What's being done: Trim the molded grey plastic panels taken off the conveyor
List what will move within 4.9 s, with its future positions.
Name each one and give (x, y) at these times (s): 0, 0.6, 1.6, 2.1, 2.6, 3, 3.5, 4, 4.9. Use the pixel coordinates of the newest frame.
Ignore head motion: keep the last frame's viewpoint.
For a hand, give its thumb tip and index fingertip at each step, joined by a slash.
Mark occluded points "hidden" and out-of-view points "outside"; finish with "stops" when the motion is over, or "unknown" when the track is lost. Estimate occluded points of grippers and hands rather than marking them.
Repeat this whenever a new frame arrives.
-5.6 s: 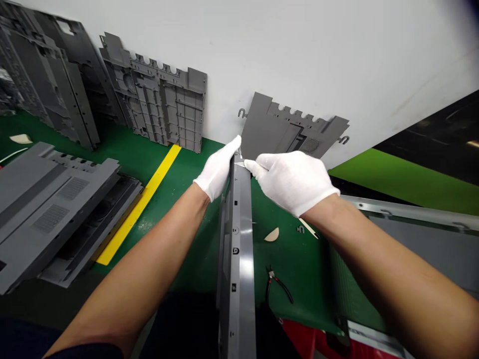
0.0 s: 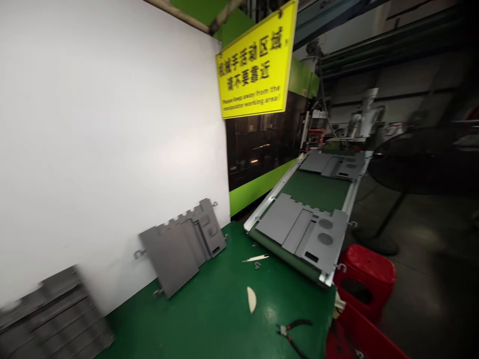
grey molded plastic panel: (302, 229) (311, 215) (318, 210) outside (246, 350) (248, 328) (251, 327) (252, 320) (253, 320)
black and red cutting pliers: (292, 333) (292, 333) (292, 333) (299, 345) (299, 344) (299, 344) (298, 343) (294, 342) (291, 342)

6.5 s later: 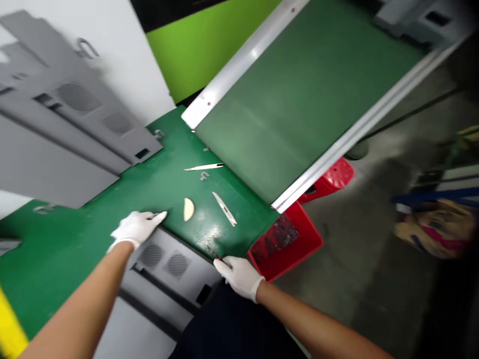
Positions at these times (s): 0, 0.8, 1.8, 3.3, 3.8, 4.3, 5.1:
grey molded plastic panel: hidden (135, 314) (134, 309) hidden hidden (136, 302) (141, 298)
black and red cutting pliers: (221, 260) (170, 235) (169, 231) (238, 251) (227, 240) (215, 258) (215, 255)
right hand: (218, 261)/(222, 276) (162, 237)/(177, 244) (163, 236)/(181, 240) (239, 252)/(239, 271) (228, 242)/(230, 259) (217, 260)/(228, 269) (211, 258)/(223, 261)

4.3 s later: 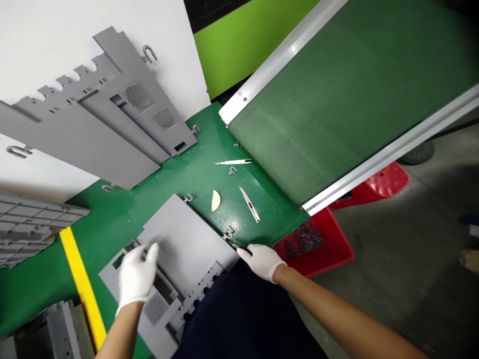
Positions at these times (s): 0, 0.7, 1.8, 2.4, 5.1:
grey molded plastic panel: (171, 271) (175, 269) (174, 272) (172, 274) (176, 260)
black and red cutting pliers: (238, 247) (238, 244) (235, 240) (235, 241) (249, 246)
left hand: (162, 250)/(162, 252) (235, 230)/(220, 238) (233, 230)/(227, 235) (231, 230)/(225, 235) (190, 195)/(188, 201)
right hand: (240, 249)/(249, 259) (235, 246)/(244, 251) (232, 246)/(241, 246) (233, 245)/(243, 250) (251, 247)/(252, 265)

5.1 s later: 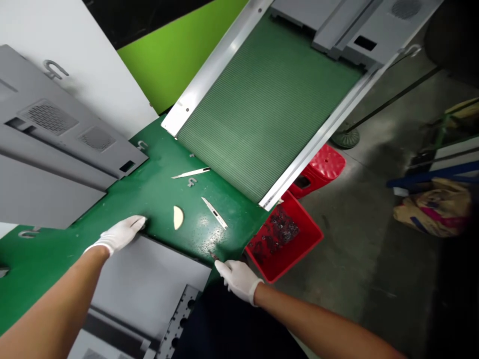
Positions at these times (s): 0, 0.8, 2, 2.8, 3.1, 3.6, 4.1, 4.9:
grey molded plastic panel: (135, 304) (133, 318) (130, 324) (127, 324) (126, 324) (130, 318) stops
black and red cutting pliers: (218, 260) (160, 249) (159, 247) (160, 248) (159, 248) stops
left hand: (146, 222)/(145, 228) (149, 229)/(149, 238) (148, 229)/(148, 237) (147, 229)/(146, 238) (147, 230)/(146, 238) (147, 229)/(148, 234) (143, 228)/(144, 235) (141, 229)/(139, 236)
right hand: (218, 262)/(224, 280) (150, 249)/(168, 258) (147, 248)/(166, 255) (147, 250)/(165, 254) (147, 250)/(166, 252) stops

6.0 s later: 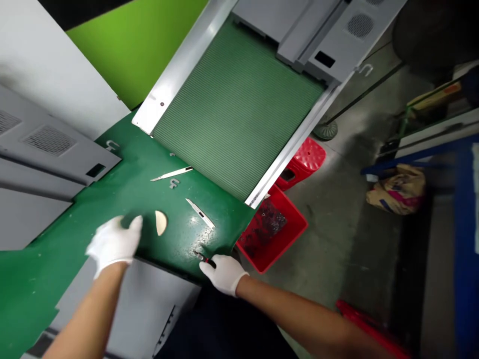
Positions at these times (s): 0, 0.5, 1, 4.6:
grey molded plastic panel: (123, 314) outside hidden hidden
black and red cutting pliers: (207, 261) (191, 245) (191, 261) (191, 261)
right hand: (202, 264)/(212, 271) (188, 255)/(199, 241) (200, 227)/(204, 223) unknown

